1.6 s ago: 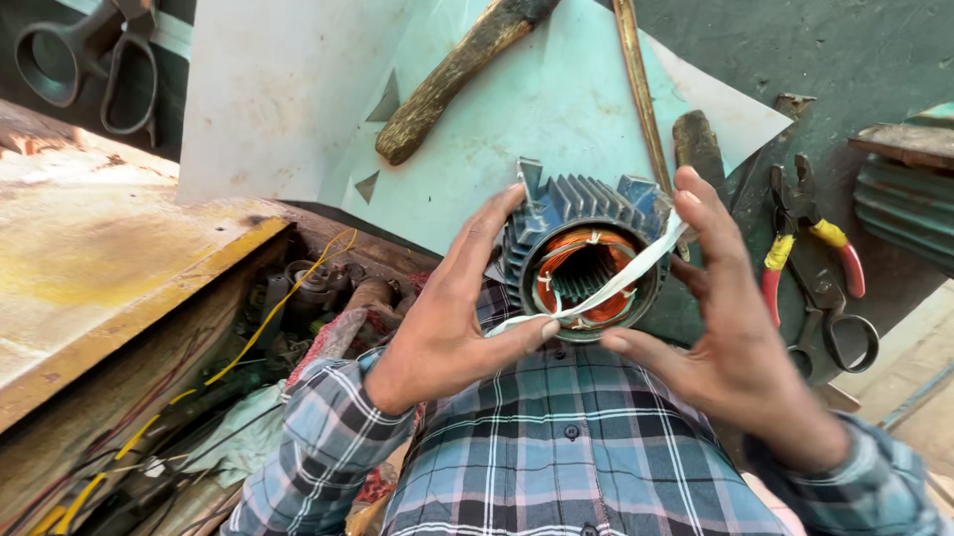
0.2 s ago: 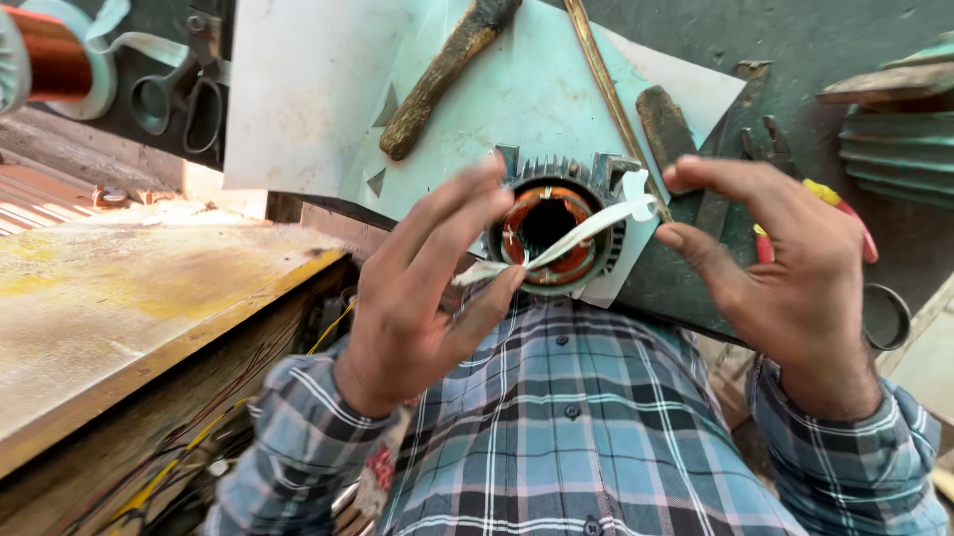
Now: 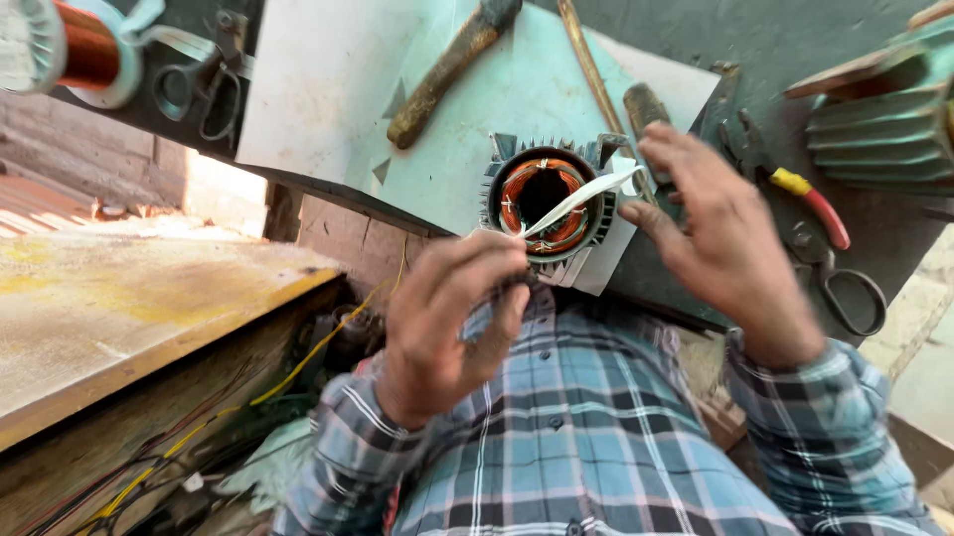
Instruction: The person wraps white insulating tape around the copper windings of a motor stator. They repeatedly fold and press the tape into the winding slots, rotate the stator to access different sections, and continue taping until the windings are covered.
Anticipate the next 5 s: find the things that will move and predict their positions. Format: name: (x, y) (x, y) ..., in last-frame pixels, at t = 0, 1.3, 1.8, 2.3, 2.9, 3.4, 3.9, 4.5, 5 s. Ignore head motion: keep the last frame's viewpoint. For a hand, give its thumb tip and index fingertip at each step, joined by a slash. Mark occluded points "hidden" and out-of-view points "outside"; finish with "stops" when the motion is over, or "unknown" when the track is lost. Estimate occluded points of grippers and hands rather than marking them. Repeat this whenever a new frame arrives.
long white insulating tape: (581, 197) (549, 494) outside (768, 506) (880, 450) (674, 321) (481, 219) (590, 286) (645, 289)
thin copper wire needle: hidden hidden hidden hidden (948, 335) (685, 246) (517, 147) (593, 206) (652, 226)
left hand: (519, 288)/(514, 253) (473, 328)/(493, 313) outside outside (543, 125)/(538, 71) (546, 262)/(589, 217) (477, 150)/(475, 132) (451, 76)/(465, 106) (528, 171)/(564, 203)

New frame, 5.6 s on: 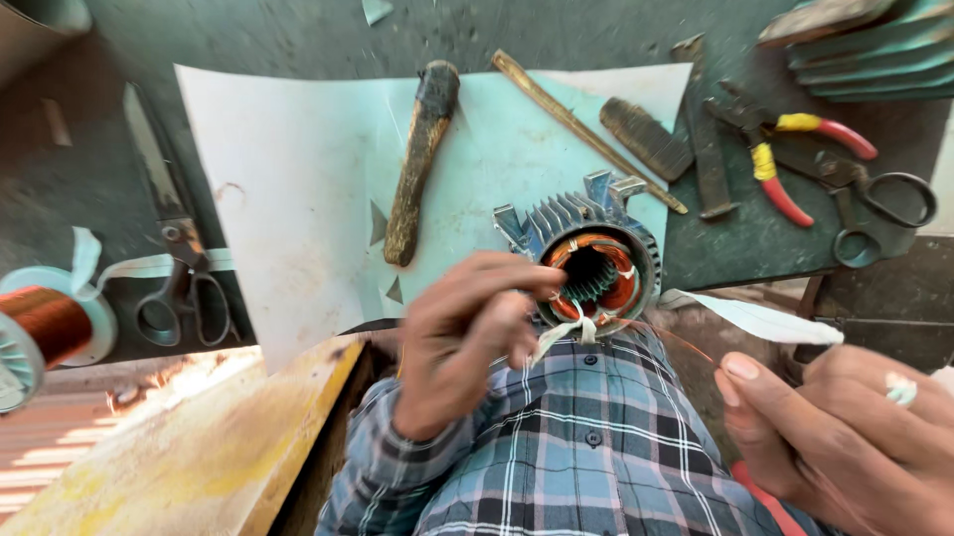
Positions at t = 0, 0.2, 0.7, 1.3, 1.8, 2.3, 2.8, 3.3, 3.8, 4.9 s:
blue finned motor stator with copper windings: (587, 261) (587, 261) (587, 261) (587, 261) (566, 266) (581, 273) (571, 273) stops
long white insulating tape: (757, 319) (703, 299) (689, 285) (692, 285) (593, 359) stops
thin copper wire needle: (671, 335) (630, 312) (620, 309) (605, 323) hidden hidden hidden hidden hidden hidden
left hand: (506, 302)/(539, 290) (444, 277)/(467, 266) (440, 259)/(458, 252) (435, 264)/(453, 258) (593, 356)/(560, 331) (567, 355)/(559, 345) (583, 364)/(569, 350) (545, 340)/(552, 314) (573, 351)/(588, 327) (566, 359)/(599, 354)
right hand: (736, 387)/(736, 355) (680, 357)/(678, 333) (661, 358)/(653, 326) (639, 378)/(628, 343) (596, 313)/(590, 286) (609, 298)/(588, 277) (614, 301)/(596, 280) (618, 308)/(596, 295) (615, 303)/(586, 281) (593, 308)/(612, 291)

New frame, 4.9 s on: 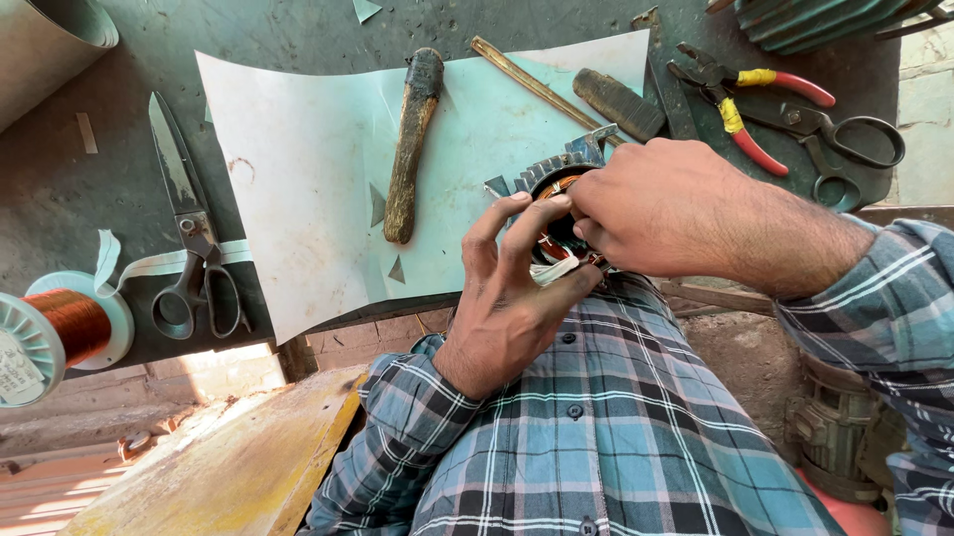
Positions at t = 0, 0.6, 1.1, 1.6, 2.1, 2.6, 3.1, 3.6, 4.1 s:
blue finned motor stator with copper windings: (560, 201) (581, 222) (581, 222) (600, 222) (598, 243) (604, 250) (589, 219) (569, 215) (559, 215)
long white insulating tape: (555, 270) (555, 270) (569, 315) (559, 248) (563, 226) (539, 248) (555, 248) (564, 260) (542, 390)
thin copper wire needle: hidden (566, 308) (640, 297) (634, 290) hidden hidden hidden (831, 364) hidden
left hand: (562, 290)/(591, 275) (565, 399)/(581, 391) (623, 351)/(639, 341) (603, 270)/(610, 245) (595, 260)/(597, 217) (591, 264)/(569, 229) (609, 287)/(599, 216) (613, 299)/(602, 220) outside/(508, 520)
right hand: (584, 234)/(601, 221) (634, 264)/(651, 212) (655, 372)/(642, 347) (698, 310)/(661, 313) (660, 264)/(637, 277) (700, 241)/(671, 249) (725, 225)/(690, 243) (765, 317)/(770, 307) (830, 333)/(853, 307)

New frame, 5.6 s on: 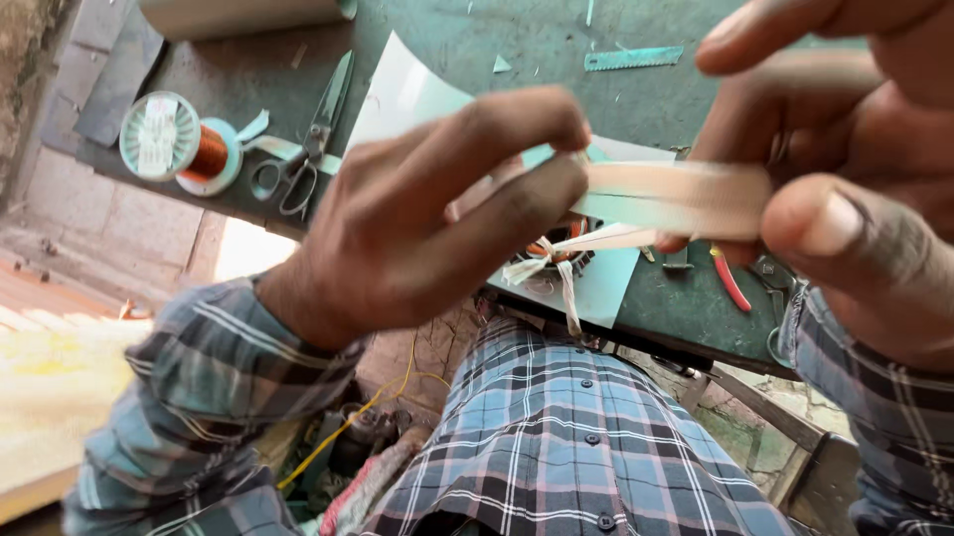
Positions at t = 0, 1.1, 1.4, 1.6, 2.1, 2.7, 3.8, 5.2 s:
long white insulating tape: (663, 198) (574, 133) (599, 179) (589, 172) (525, 195) (571, 129) (603, 148) (558, 196)
left hand: (561, 187)/(566, 155) (488, 148)/(523, 98) (527, 191)/(538, 124) (538, 219)/(532, 114) (498, 212)/outside (509, 86)/outside (576, 159)/(600, 84) (557, 137)/(561, 115)
right hand: (756, 225)/(730, 42) (634, 189)/(627, 131) (615, 148)/(625, 121) (675, 145)/(676, 152) (678, 148)/(670, 124) (609, 340)/(622, 370) (567, 254)/(581, 220) (563, 256)/(572, 250)

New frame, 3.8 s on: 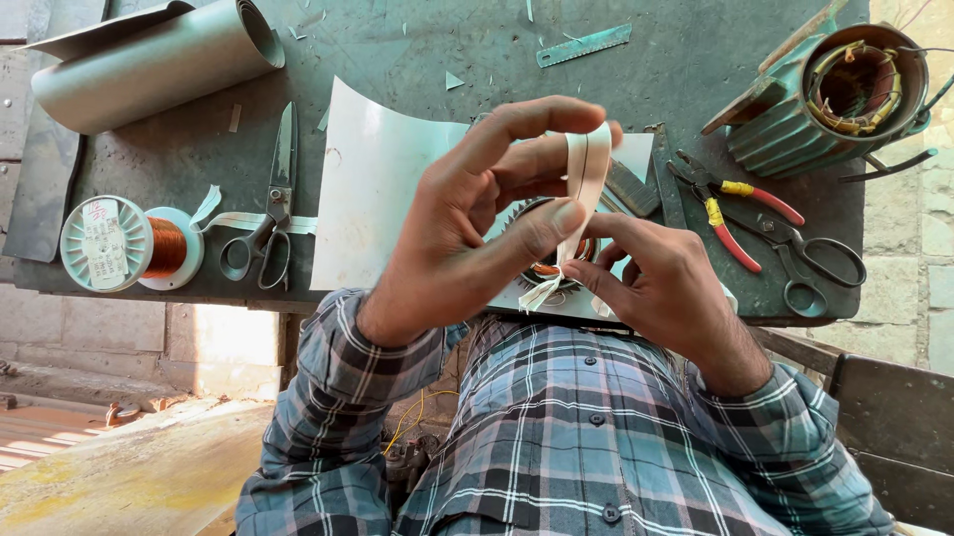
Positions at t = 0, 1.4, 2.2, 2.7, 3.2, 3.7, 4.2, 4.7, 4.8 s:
long white insulating tape: (586, 171) (550, 226) (568, 244) (565, 256) (586, 212) (593, 200) (575, 194) (617, 337) (627, 314)
left hand: (573, 209)/(576, 124) (539, 174)/(536, 151) (554, 200)/(587, 176) (569, 207)/(598, 182) (575, 210)/(568, 178) (586, 271)/(607, 244) (594, 232)/(612, 199) (580, 171)/(589, 159) (572, 167)/(581, 153)
right hand: (570, 273)/(574, 235) (569, 280)/(574, 270) (567, 251)/(568, 233) (567, 250)/(576, 236) (596, 231)/(605, 217) (609, 217)/(612, 205) (594, 303)/(617, 286) (710, 491)/(719, 452) (726, 410)/(716, 339)

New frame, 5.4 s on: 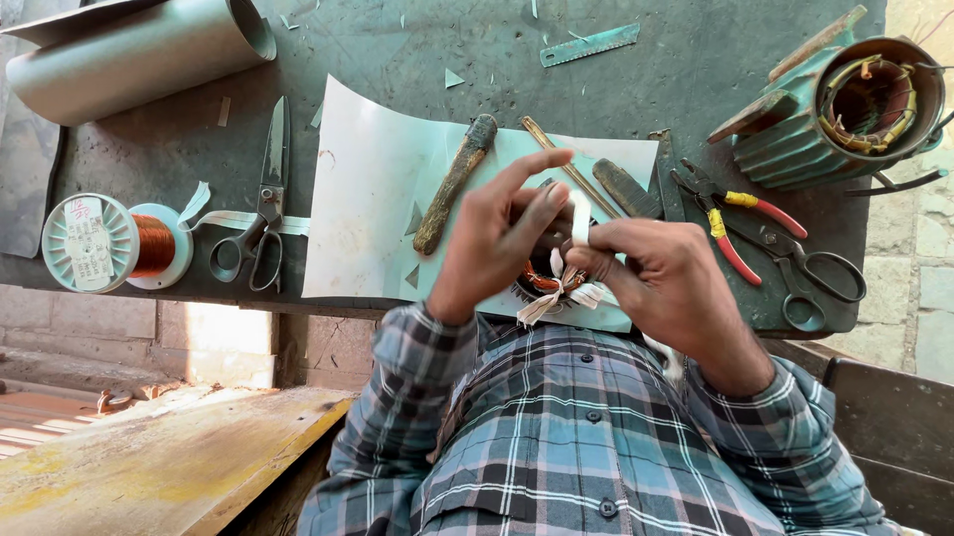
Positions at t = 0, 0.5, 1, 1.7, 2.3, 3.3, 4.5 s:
long white insulating tape: (578, 223) (578, 212) (591, 346) (598, 239) (569, 246) (568, 252) (607, 358)
left hand: (555, 197)/(562, 162) (577, 271)/(585, 246) (565, 237)/(570, 222) (570, 236)/(573, 219) (567, 236)/(568, 222) (569, 283)/(553, 224) (534, 257)/(537, 245)
right hand: (569, 258)/(579, 243) (595, 237)/(616, 216) (611, 405)/(646, 402) (640, 266)/(651, 224) (563, 279)/(572, 263) (570, 274)/(573, 260) (665, 465)/(668, 430)

